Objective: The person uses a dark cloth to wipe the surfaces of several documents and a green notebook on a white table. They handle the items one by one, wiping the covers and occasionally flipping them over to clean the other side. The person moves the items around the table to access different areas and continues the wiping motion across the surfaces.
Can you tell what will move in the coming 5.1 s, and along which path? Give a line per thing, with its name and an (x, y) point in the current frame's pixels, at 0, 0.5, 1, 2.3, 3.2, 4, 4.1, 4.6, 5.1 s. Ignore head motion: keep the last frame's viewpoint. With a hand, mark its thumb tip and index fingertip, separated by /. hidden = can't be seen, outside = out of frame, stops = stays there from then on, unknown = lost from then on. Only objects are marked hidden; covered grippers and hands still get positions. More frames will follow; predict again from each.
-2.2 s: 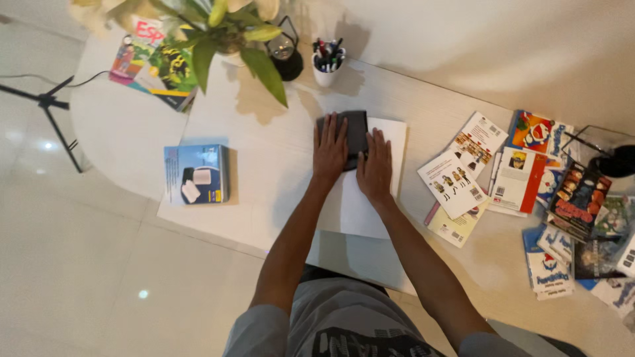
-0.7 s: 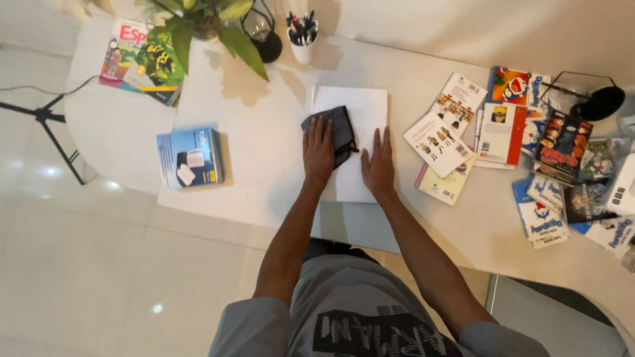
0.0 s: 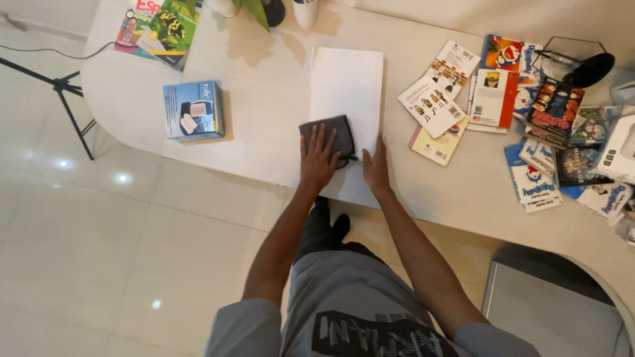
dark gray and yellow cloth: (328, 142) (323, 137) (319, 139) (316, 93) (320, 115) (317, 102) (303, 90) (308, 100) (310, 113)
thick white document: (345, 104) (345, 104) (334, 115) (286, 103) (285, 102) (315, 112) (320, 115) (351, 117) (350, 125)
left hand: (339, 152)/(334, 129) (330, 144)/(318, 123) (322, 145)/(307, 124) (330, 99)/(328, 93) (330, 127)/(330, 112) (326, 111)/(326, 98) (311, 101)/(309, 89) (330, 118)/(302, 98) (327, 133)/(302, 109)
right hand: (365, 150)/(382, 132) (362, 153)/(382, 133) (358, 136)/(365, 140) (332, 140)/(344, 115) (333, 134)/(350, 123) (341, 139)/(369, 118) (342, 139)/(361, 121) (345, 165)/(350, 144) (330, 166)/(340, 146)

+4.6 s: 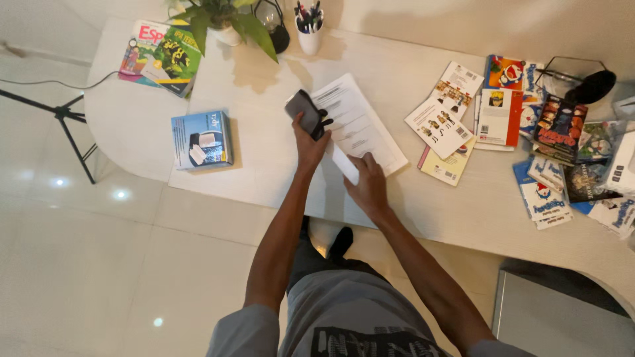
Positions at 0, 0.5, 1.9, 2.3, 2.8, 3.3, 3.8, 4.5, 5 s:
dark gray and yellow cloth: (307, 114) (310, 126) (315, 128) (324, 100) (349, 116) (328, 126) (296, 148) (287, 167) (289, 164)
thick white document: (349, 131) (349, 138) (318, 129) stops
left hand: (329, 132)/(301, 112) (326, 146)/(301, 123) (331, 149)/(324, 122) (341, 123)/(336, 94) (353, 142)/(363, 119) (341, 146)/(342, 126) (313, 167)/(308, 144) (299, 186)/(297, 164) (298, 175)/(291, 154)
right hand: (346, 178)/(349, 157) (331, 178)/(340, 159) (349, 154)/(365, 139) (354, 155)/(363, 137) (363, 151)/(363, 144) (358, 152)/(359, 144) (345, 176)/(352, 164) (338, 203)/(344, 176) (344, 181)/(353, 167)

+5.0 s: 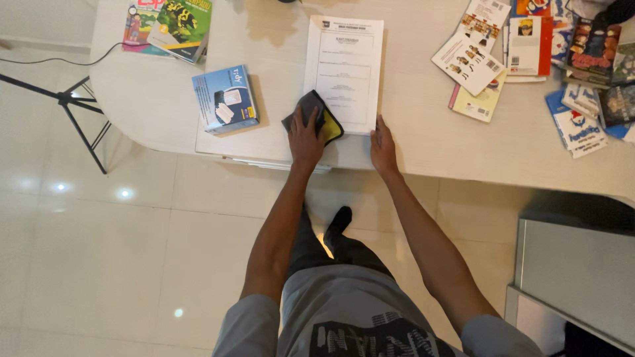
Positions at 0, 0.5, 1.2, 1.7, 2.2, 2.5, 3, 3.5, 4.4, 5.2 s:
dark gray and yellow cloth: (314, 119) (319, 118) (301, 125) (283, 118) (249, 129) (254, 126) (294, 112) (378, 106) (430, 79) (453, 44)
thick white document: (343, 75) (343, 78) (324, 83) stops
blue product box: (225, 99) (225, 99) (225, 99) (225, 99) (263, 106) (267, 100) (313, 82) (404, 84) (447, 58) (469, 29)
left hand: (324, 130)/(315, 108) (319, 126)/(310, 101) (303, 137)/(292, 113) (272, 123)/(261, 106) (240, 119)/(223, 115) (242, 116)/(236, 117) (283, 97)/(278, 97) (372, 89)/(367, 77) (427, 60)/(422, 51) (452, 29)/(447, 13)
right hand: (372, 132)/(379, 116) (367, 129)/(379, 111) (351, 136)/(363, 118) (334, 124)/(341, 104) (286, 128)/(296, 103) (288, 125)/(298, 100) (331, 110)/(347, 82) (409, 114)/(434, 91) (451, 95)/(472, 74) (473, 67)/(493, 46)

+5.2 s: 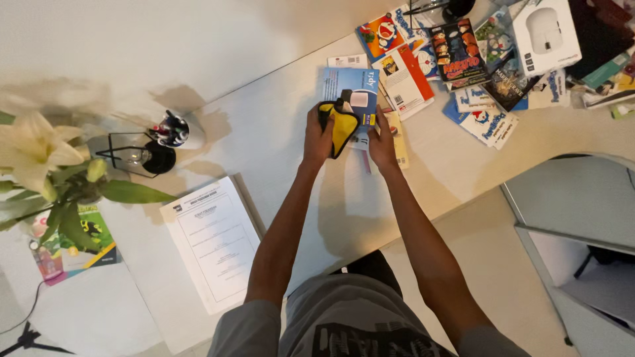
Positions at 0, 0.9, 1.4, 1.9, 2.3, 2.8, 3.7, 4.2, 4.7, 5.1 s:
dark gray and yellow cloth: (339, 127) (382, 142) (444, 201) (531, 281) (615, 283) outside outside outside outside outside
left hand: (331, 117)/(321, 103) (369, 121)/(372, 119) (445, 180)/(444, 172) (538, 289)/(550, 247) (620, 260)/(631, 240) outside outside outside outside outside
right hand: (370, 130)/(378, 107) (400, 139)/(404, 129) (459, 216)/(481, 194) (555, 285)/(546, 274) outside/(627, 286) outside outside outside outside outside

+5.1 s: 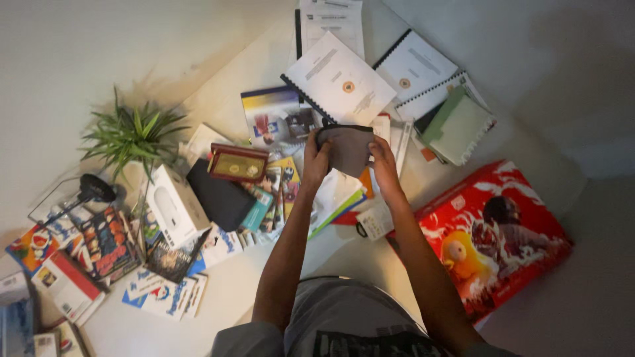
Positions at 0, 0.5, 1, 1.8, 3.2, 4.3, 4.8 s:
dark gray and yellow cloth: (345, 149) (335, 127) (370, 138) (347, 127) (319, 108) (297, 198) (263, 306)
white comb-bound report with gold emblem: (339, 82) (346, 86) (396, 104) (431, 126) stops
white document with black spine: (330, 30) (330, 30) (330, 30) (330, 30) (332, 60) (318, 180) (272, 294)
left hand: (328, 141)/(324, 130) (320, 121)/(314, 110) (356, 128)/(353, 114) (337, 117)/(326, 103) (303, 95)/(301, 94) (276, 178)/(266, 157) (232, 292)/(212, 276)
right hand: (373, 146)/(369, 138) (375, 122)/(382, 114) (409, 148)/(416, 144) (381, 125)/(407, 106) (345, 79)/(358, 72) (342, 192)/(352, 165) (308, 275)/(311, 245)

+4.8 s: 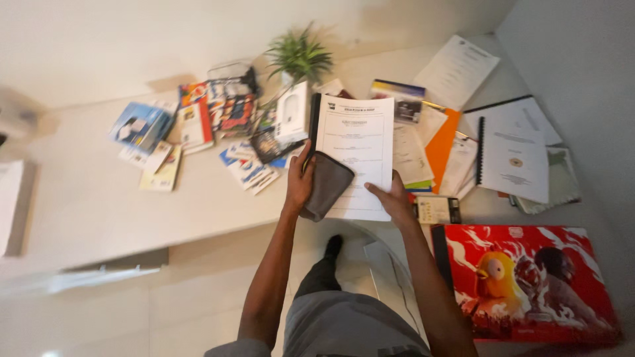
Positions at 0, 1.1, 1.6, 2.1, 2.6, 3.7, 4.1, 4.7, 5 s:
dark gray and yellow cloth: (325, 185) (124, 260) (97, 243) (82, 204) (78, 204) (80, 192) (86, 184) (111, 156) (93, 153)
white document with black spine: (352, 157) (117, 223) (94, 210) (94, 174) (100, 176) (78, 180) stops
left hand: (314, 160)/(309, 141) (89, 253)/(70, 242) (65, 237)/(53, 229) (57, 194)/(50, 184) (54, 191)/(58, 188) (90, 204)/(88, 187) (100, 198)/(95, 177) (126, 167)/(124, 150) (110, 159)/(102, 144)
right hand: (367, 184)/(379, 169) (161, 226)/(169, 206) (130, 214)/(140, 199) (130, 186)/(141, 177) (132, 198)/(142, 188) (107, 202)/(104, 188) (120, 184)/(116, 172) (129, 155)/(131, 145) (130, 159)/(133, 150)

